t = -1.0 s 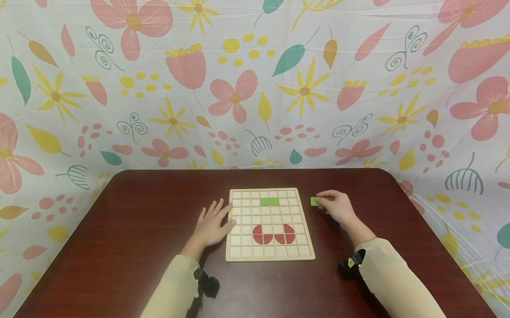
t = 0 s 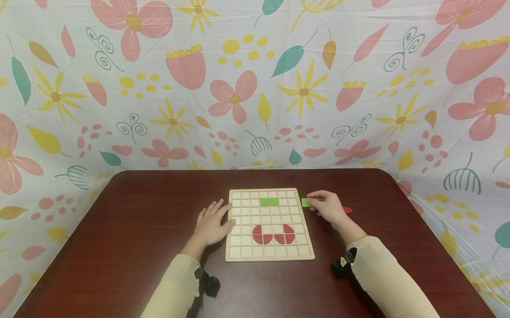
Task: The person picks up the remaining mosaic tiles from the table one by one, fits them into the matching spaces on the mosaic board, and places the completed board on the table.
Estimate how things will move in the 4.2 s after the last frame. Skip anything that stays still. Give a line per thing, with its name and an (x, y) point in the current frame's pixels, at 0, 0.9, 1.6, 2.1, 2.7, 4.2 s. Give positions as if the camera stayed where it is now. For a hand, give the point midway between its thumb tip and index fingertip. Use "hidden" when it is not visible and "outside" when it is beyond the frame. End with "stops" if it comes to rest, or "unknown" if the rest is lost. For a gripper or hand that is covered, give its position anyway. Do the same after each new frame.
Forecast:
green square tile: (305, 202) (299, 202) (296, 202) (294, 202) (292, 201) (282, 201)
right hand: (316, 198) (309, 198) (305, 198) (304, 197) (300, 196) (293, 197)

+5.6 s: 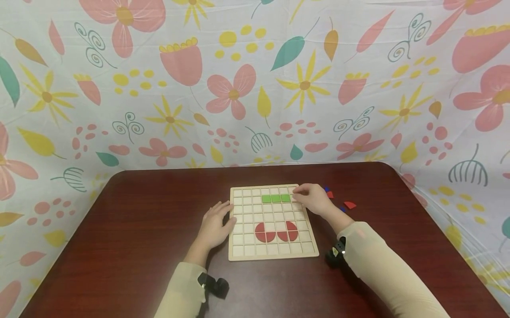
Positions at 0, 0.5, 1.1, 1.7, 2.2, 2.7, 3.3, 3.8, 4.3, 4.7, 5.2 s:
blue semicircle tile: hidden hidden hidden (323, 200) (323, 197) (322, 199) (321, 200) (322, 196) (319, 195) (316, 197) (312, 198)
right hand: (302, 194) (313, 194) (325, 191) (332, 194) (329, 200) (328, 200) (328, 201) (328, 197) (325, 194) (323, 196) (318, 198)

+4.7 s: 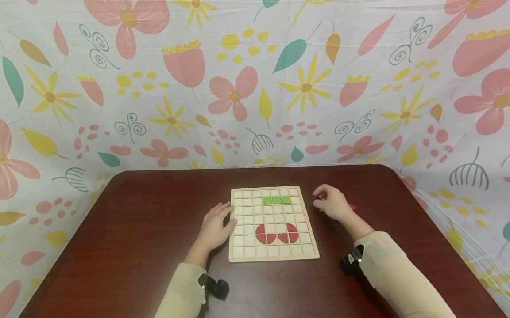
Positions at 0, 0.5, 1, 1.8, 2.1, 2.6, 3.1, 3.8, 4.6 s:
blue semicircle tile: (316, 199) (313, 199) (307, 201) (307, 199) (303, 199) (296, 200) (288, 202) (277, 208) (271, 208)
right hand: (323, 198) (319, 200) (316, 200) (311, 200) (307, 200) (301, 200) (292, 202) (284, 205) (278, 205)

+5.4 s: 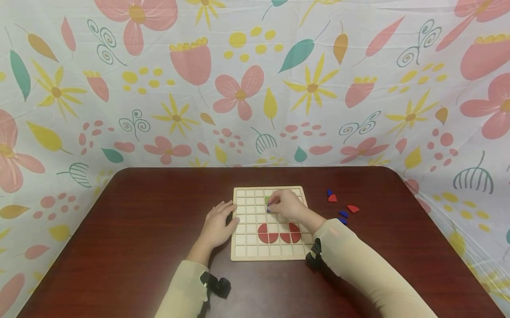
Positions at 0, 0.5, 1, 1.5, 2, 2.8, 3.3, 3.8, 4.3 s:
right hand: (276, 206) (274, 207) (273, 207) (277, 205) (287, 203) (307, 201) (322, 201) (336, 202) (344, 206)

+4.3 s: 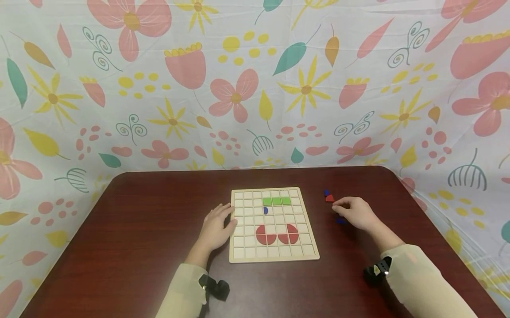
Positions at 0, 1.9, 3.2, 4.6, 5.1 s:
blue semicircle tile: (339, 221) (338, 220) (336, 220) (323, 211) (314, 211)
right hand: (341, 206) (342, 220) (341, 222) (326, 208) (319, 207)

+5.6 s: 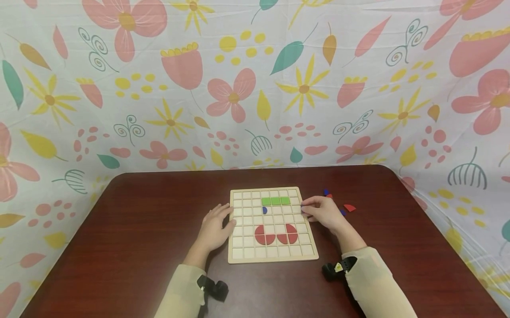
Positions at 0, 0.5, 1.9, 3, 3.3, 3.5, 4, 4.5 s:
blue semicircle tile: (305, 209) (298, 209) (286, 208) stops
right hand: (310, 206) (304, 206) (294, 206) (293, 208) (294, 205) (296, 203) (305, 202) (318, 199)

